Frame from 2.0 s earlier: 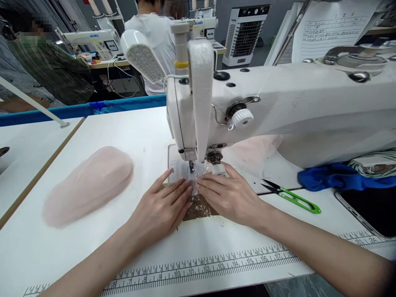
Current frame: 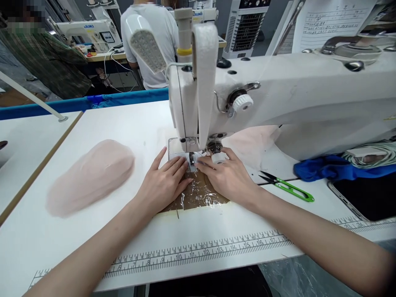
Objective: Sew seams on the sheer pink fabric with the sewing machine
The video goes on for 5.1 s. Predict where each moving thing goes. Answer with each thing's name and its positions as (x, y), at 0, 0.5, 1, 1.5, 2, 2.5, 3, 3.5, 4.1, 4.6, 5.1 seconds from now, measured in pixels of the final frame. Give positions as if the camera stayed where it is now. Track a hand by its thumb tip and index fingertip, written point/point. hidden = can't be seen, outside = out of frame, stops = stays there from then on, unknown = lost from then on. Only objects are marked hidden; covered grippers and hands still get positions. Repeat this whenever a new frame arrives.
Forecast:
sheer pink fabric piece: (186, 159) (173, 159) (190, 186) (197, 191) (195, 214) (196, 210) (197, 209) (202, 215) (206, 204) (202, 195) (199, 190)
left hand: (190, 177)/(190, 162) (187, 183)/(185, 171) (182, 182)/(176, 184) (189, 185)/(187, 189) (195, 194)/(193, 195) (188, 188)/(192, 188) (188, 190)/(189, 191) (194, 197)/(194, 203) (195, 195)/(201, 186) (192, 184)/(201, 174) (190, 180)/(198, 169)
right hand: (209, 166)/(197, 165) (213, 169)/(198, 167) (214, 188)/(209, 204) (201, 184)/(196, 184) (196, 190)/(195, 194) (199, 190)/(195, 189) (201, 190)/(193, 189) (204, 190)/(204, 200) (202, 170)/(201, 170) (201, 177)/(195, 168) (202, 173)/(197, 169)

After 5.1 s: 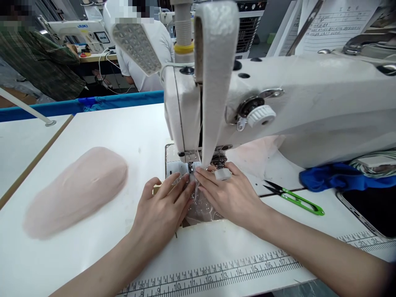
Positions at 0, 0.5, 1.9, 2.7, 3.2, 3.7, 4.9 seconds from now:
sheer pink fabric piece: (199, 205) (198, 200) (197, 182) (199, 200) (198, 195) (195, 184) (193, 184)
left hand: (189, 194)/(198, 180) (190, 193)/(197, 180) (184, 180)/(192, 182) (190, 200)/(198, 192) (188, 196)/(197, 189) (184, 188)/(195, 180) (183, 186)/(191, 178)
right hand: (202, 184)/(196, 179) (203, 184)/(198, 178) (207, 180)/(204, 178) (210, 190)/(205, 197) (211, 188)/(204, 195) (208, 181)/(199, 184) (207, 181)/(197, 184)

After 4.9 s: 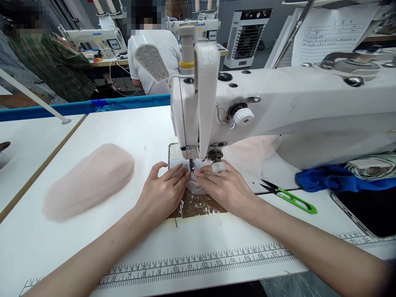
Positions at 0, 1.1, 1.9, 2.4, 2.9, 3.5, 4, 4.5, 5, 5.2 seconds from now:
sheer pink fabric piece: (194, 179) (187, 184) (190, 177) (189, 172) (188, 169) (186, 168) (187, 170) (193, 173) stops
left hand: (185, 180)/(192, 174) (174, 175)/(179, 164) (183, 182)/(189, 172) (192, 188)/(195, 175) (195, 190)/(196, 175) (196, 200)/(196, 176) (189, 189)/(195, 175) (192, 172)/(192, 171) (192, 179)/(195, 176) (194, 175)/(193, 172)
right hand: (207, 177)/(198, 180) (208, 179)/(204, 174) (204, 200)/(183, 195) (211, 181)/(200, 179) (211, 180)/(199, 176) (211, 180)/(199, 174) (200, 179)/(196, 180) (199, 171)/(199, 173) stops

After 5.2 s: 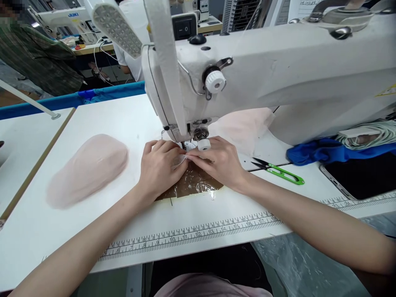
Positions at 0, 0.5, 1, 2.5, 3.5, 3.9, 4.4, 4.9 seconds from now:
sheer pink fabric piece: (184, 158) (183, 158) (183, 157) (181, 159) (178, 158) (177, 154) (175, 150) (171, 146)
left hand: (186, 158)/(185, 155) (186, 158)/(186, 156) (183, 155)/(185, 156) (180, 172)/(190, 163) (182, 179)/(187, 170) (181, 177)/(187, 167) (180, 170)/(185, 160) (180, 165)/(184, 153)
right hand: (190, 155)/(189, 156) (190, 154)/(190, 156) (189, 153)/(190, 156) (197, 164)/(190, 169) (201, 165)/(189, 166) (201, 162)/(189, 163) (200, 157)/(188, 157) (203, 155)/(191, 156)

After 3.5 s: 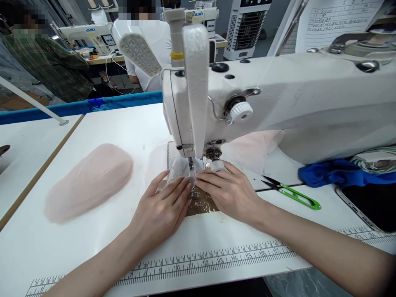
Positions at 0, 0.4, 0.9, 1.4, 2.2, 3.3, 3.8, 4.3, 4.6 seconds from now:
sheer pink fabric piece: (184, 173) (184, 169) (182, 164) (177, 159) (166, 164) (80, 172) (98, 173) hidden hidden
sheer pink fabric piece: hidden hidden hidden hidden hidden hidden hidden (248, 152) (254, 159)
left hand: (188, 197)/(193, 187) (187, 194)/(194, 184) (187, 187)/(192, 175) (186, 181)/(190, 168) (162, 176)/(168, 179) (56, 151)/(72, 155) (69, 160)/(77, 157) unknown
right hand: (208, 182)/(196, 182) (209, 179)/(195, 179) (208, 174)/(195, 172) (210, 171)/(197, 171) (200, 182)/(189, 170) (88, 148)/(96, 155) (123, 152)/(121, 148) (243, 176)/(226, 175) (265, 161)/(256, 166)

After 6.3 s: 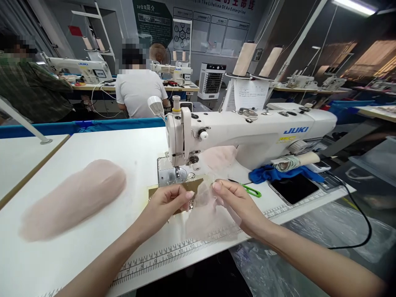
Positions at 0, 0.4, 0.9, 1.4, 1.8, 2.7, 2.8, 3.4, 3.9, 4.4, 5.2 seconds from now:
sheer pink fabric piece: (209, 214) (189, 231) (188, 232) (183, 251) (181, 240) (189, 209) (190, 208) stops
left hand: (194, 195)/(186, 208) (203, 208)/(205, 203) (190, 195)/(193, 214) (197, 201)/(194, 208) (186, 195)/(181, 204) (178, 191)/(183, 189) (180, 191)/(186, 189) (182, 192)/(185, 193) (183, 192)/(185, 193) (183, 192)/(185, 194) (183, 190)/(187, 190)
right hand: (212, 183)/(222, 204) (194, 201)/(189, 197) (196, 204)/(195, 206) (202, 219)/(203, 220) (200, 204)/(198, 195) (190, 188)/(187, 187) stops

